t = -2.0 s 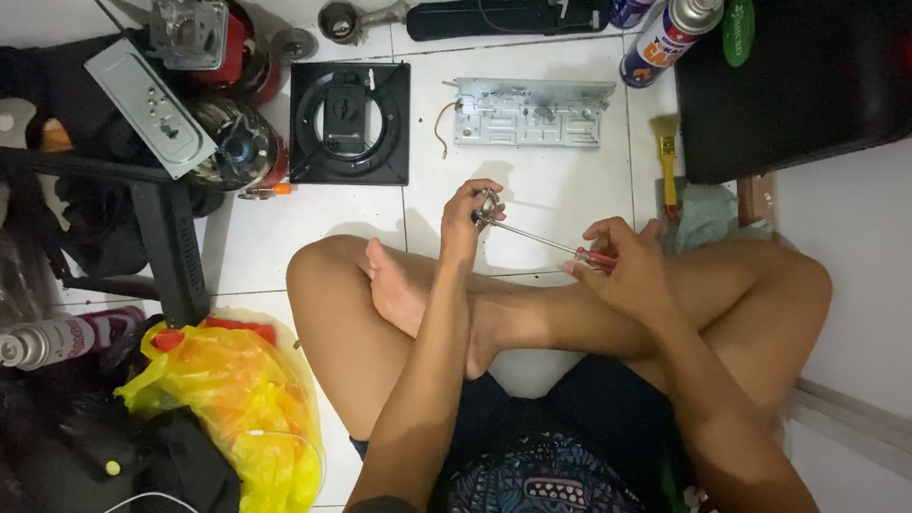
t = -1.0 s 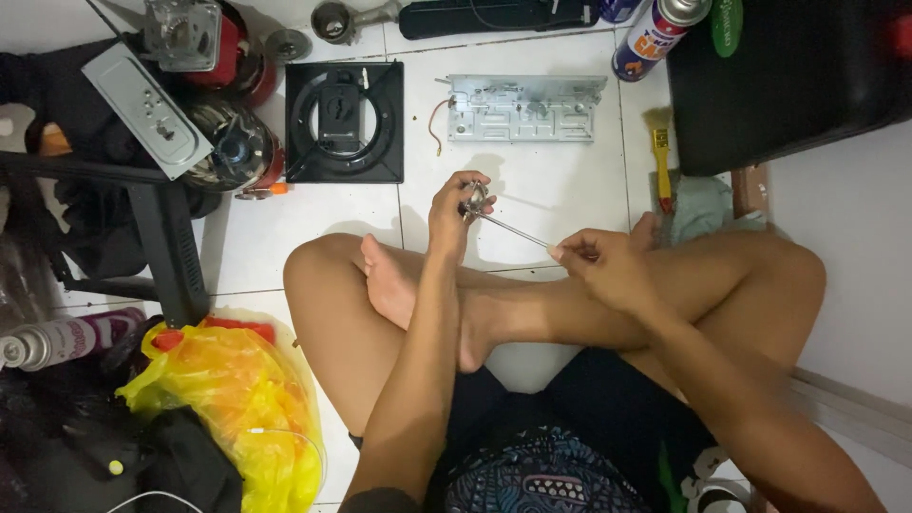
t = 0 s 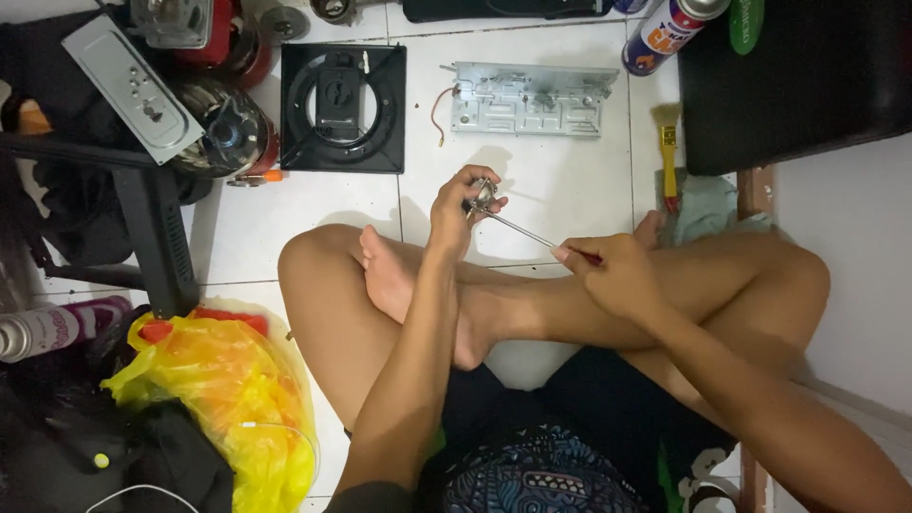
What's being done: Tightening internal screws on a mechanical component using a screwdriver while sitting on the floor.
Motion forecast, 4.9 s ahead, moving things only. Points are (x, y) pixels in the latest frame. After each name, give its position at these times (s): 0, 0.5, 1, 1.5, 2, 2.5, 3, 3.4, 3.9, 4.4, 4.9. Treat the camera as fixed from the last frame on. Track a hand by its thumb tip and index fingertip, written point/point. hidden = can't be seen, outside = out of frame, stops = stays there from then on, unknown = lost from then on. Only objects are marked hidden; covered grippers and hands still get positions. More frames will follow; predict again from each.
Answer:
red-handled screwdriver: (549, 244) (550, 239) (558, 237) (556, 237) (551, 236) (553, 236) (555, 233) (552, 232) (554, 234) (581, 217) (570, 217)
left hand: (478, 189)/(496, 180) (476, 188)/(493, 177) (479, 189)/(498, 177) (476, 187)/(493, 175) (474, 189)/(493, 175) (475, 189)/(494, 175) (476, 189)/(494, 173) (472, 187)/(491, 173) (477, 189)/(495, 176) (454, 183)/(470, 158) (459, 194)/(472, 157)
right hand: (564, 253)/(561, 252) (564, 252)/(568, 238) (579, 253)/(587, 235) (566, 244)/(579, 242) (560, 248)/(569, 242) (564, 243)/(574, 242) (570, 245)/(575, 237) (563, 243)/(575, 236) (566, 244)/(573, 237) (593, 229)/(594, 221) (585, 231)/(583, 221)

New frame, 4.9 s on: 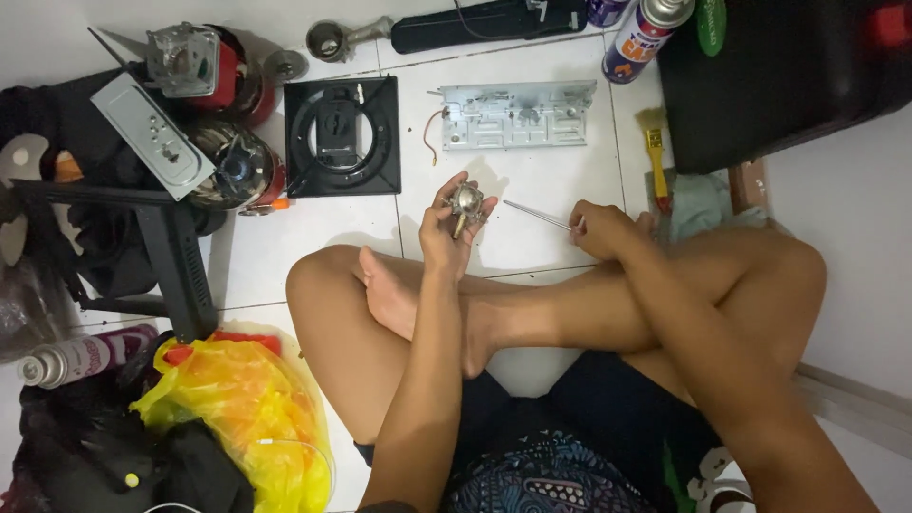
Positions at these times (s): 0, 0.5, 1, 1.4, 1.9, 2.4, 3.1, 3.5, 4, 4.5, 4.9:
red-handled screwdriver: (563, 225) (565, 225) (565, 218) (555, 218) (567, 187) (570, 183) (571, 183) (576, 181) (563, 115) (542, 113) (543, 111)
left hand: (450, 209)/(463, 174) (480, 214)/(468, 176) (496, 214)/(470, 176) (499, 214)/(470, 180) (481, 215)/(463, 174) (494, 214)/(482, 182) (500, 221)/(484, 198) (487, 202)/(467, 183) (486, 203)/(456, 177) (488, 202)/(467, 191) (494, 214)/(474, 184)
right hand: (578, 238)/(576, 229) (577, 240)/(577, 228) (576, 231)/(578, 221) (568, 230)/(567, 217) (584, 196)/(587, 188) (587, 190)/(594, 186) (589, 190)/(596, 185) (595, 180)/(603, 175) (575, 115)/(593, 105) (552, 111)/(568, 104) (554, 112)/(566, 101)

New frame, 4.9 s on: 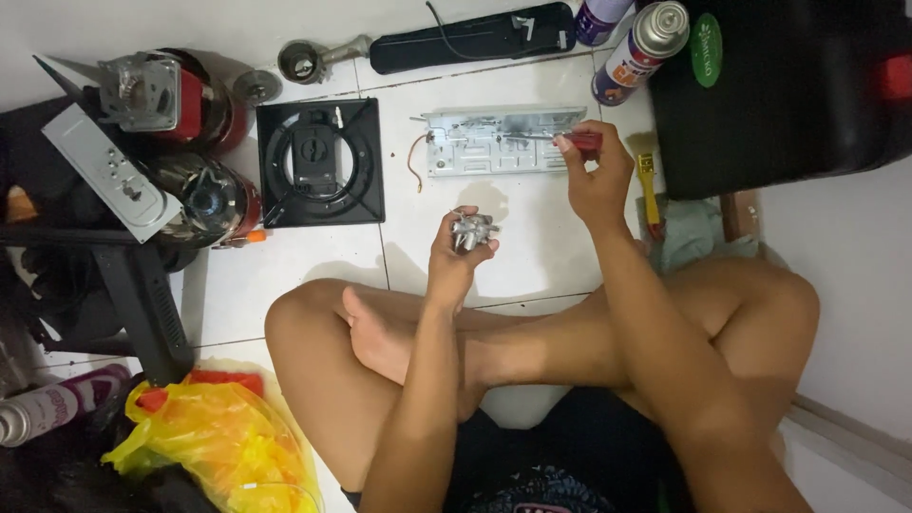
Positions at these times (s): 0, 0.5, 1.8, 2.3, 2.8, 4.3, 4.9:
small metal gas valve assembly: (473, 231) (492, 240) (480, 230) (476, 227) (478, 229) (484, 245) (486, 247)
red-handled screwdriver: (549, 137) (550, 137) (547, 139) (554, 140) (581, 143) (591, 208) (580, 218)
left hand: (497, 244)/(475, 211) (513, 259)/(489, 208) (502, 238)/(485, 209) (495, 236)/(480, 212) (496, 237)/(483, 215) (474, 211)/(486, 228) (478, 216)/(492, 225)
right hand: (561, 139)/(574, 127) (565, 139)/(579, 127) (562, 141)/(574, 131) (568, 137)/(581, 131) (606, 132)/(610, 145) (641, 202)/(639, 199) (630, 208)/(627, 204)

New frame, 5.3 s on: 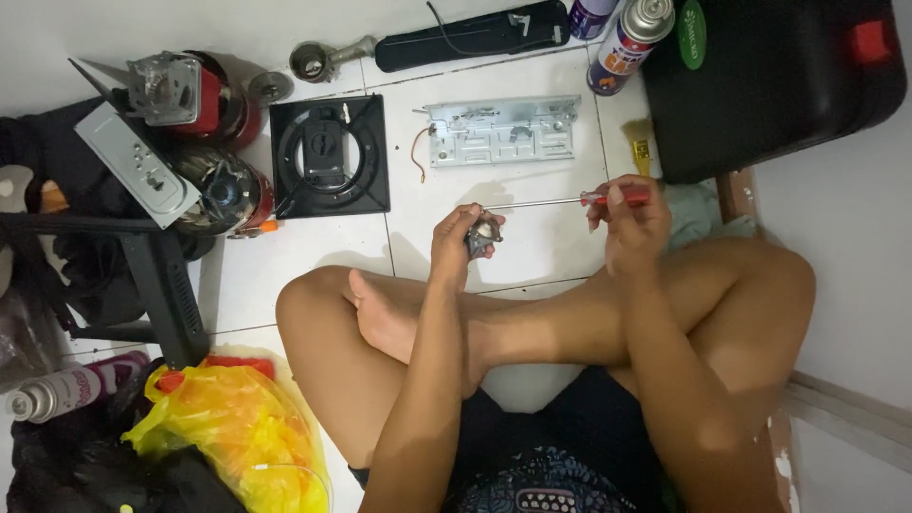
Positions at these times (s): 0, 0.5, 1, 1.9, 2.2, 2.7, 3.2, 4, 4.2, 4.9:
small metal gas valve assembly: (483, 234) (482, 232) (481, 230) (479, 227) (478, 225) (470, 224) (466, 224) (457, 221) (453, 215) (451, 201)
red-handled screwdriver: (569, 201) (567, 201) (568, 199) (565, 200) (562, 199) (547, 202) (544, 202) (549, 195) (555, 195) (552, 228)
left hand: (474, 206)/(485, 215) (470, 207)/(485, 213) (471, 207)/(482, 210) (467, 206)/(480, 206) (463, 205)/(477, 202) (452, 205)/(465, 200) (452, 203)/(467, 201) (437, 199)/(456, 196) (425, 203)/(443, 194) (433, 182)/(442, 174)
right hand: (617, 189)/(615, 185) (613, 188)/(611, 186) (614, 186)/(611, 183) (610, 185)/(610, 185) (606, 189)/(606, 183) (584, 204)/(589, 192) (578, 200)/(585, 193) (590, 192)/(593, 186) (600, 189)/(602, 187) (582, 255)/(592, 241)

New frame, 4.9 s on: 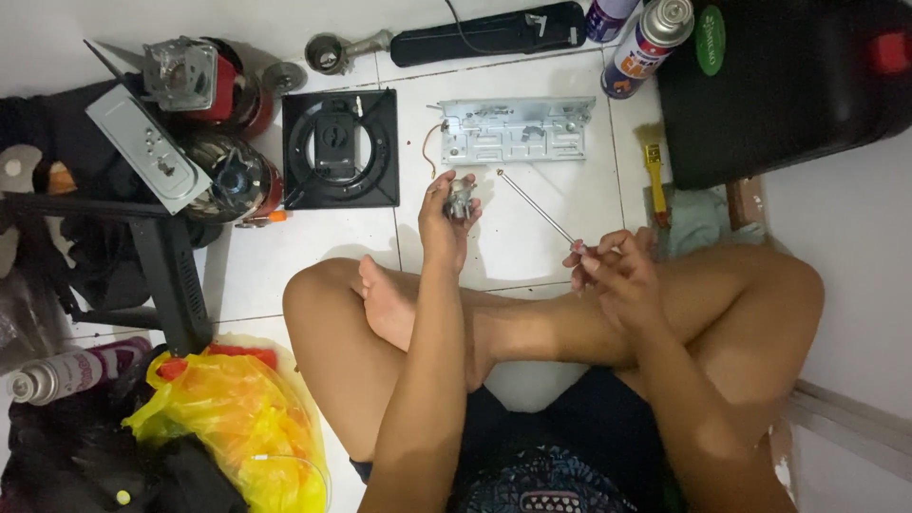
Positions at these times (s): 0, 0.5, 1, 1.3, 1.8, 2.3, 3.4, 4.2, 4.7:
small metal gas valve assembly: (459, 201) (457, 194) (469, 194) (480, 196) (481, 196) (478, 198) (475, 196) stops
red-handled screwdriver: (560, 231) (527, 270) (509, 287) (511, 285) (513, 283) (514, 283) (563, 214) (569, 210) (563, 215)
left hand: (442, 182)/(451, 174) (435, 179)/(447, 176) (440, 175)/(466, 176) (453, 173)/(477, 175) (455, 176)/(478, 178) (455, 178)/(475, 180) (463, 182)/(477, 171) (473, 194)/(483, 167) (470, 193)/(479, 167)
right hand: (589, 259)/(599, 245) (551, 290)/(531, 277) (518, 323)/(504, 311) (522, 319)/(506, 308) (525, 315)/(509, 302) (527, 307)/(503, 287) (580, 217)/(598, 212) (608, 202)/(609, 208) (587, 212)/(594, 213)

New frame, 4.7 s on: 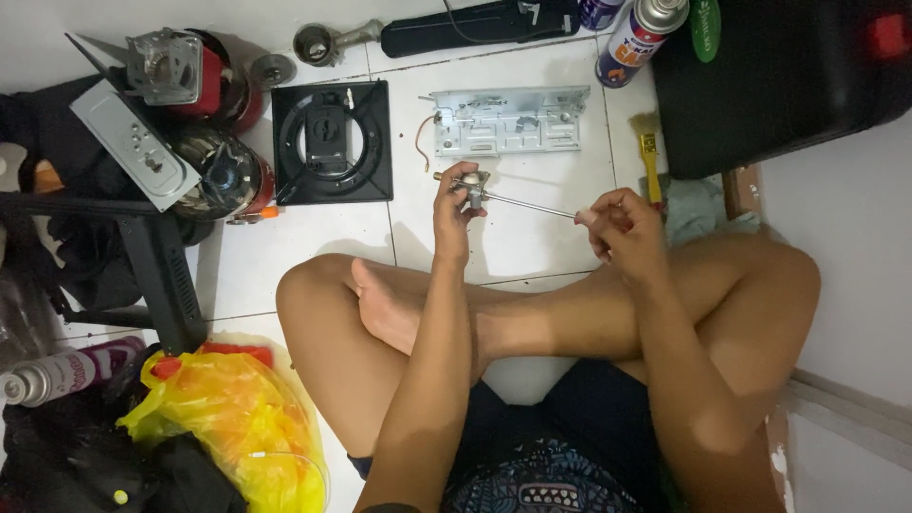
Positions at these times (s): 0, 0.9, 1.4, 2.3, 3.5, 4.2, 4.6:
small metal gas valve assembly: (470, 188) (470, 190) (465, 191) (458, 188) (450, 186) stops
red-handled screwdriver: (560, 212) (559, 212) (554, 213) (517, 244) (487, 259) stops
left hand: (466, 192)/(474, 164) (461, 192)/(474, 166) (457, 192)/(470, 167) (457, 178)/(469, 169) (434, 158)/(444, 169) (434, 166)/(411, 153) (439, 169)/(446, 160)
right hand: (584, 210)/(591, 211) (587, 209)/(594, 208) (572, 223)/(585, 211) (526, 260)/(533, 261) (501, 280)/(495, 281) (491, 284)/(503, 274) (498, 278)/(499, 263)

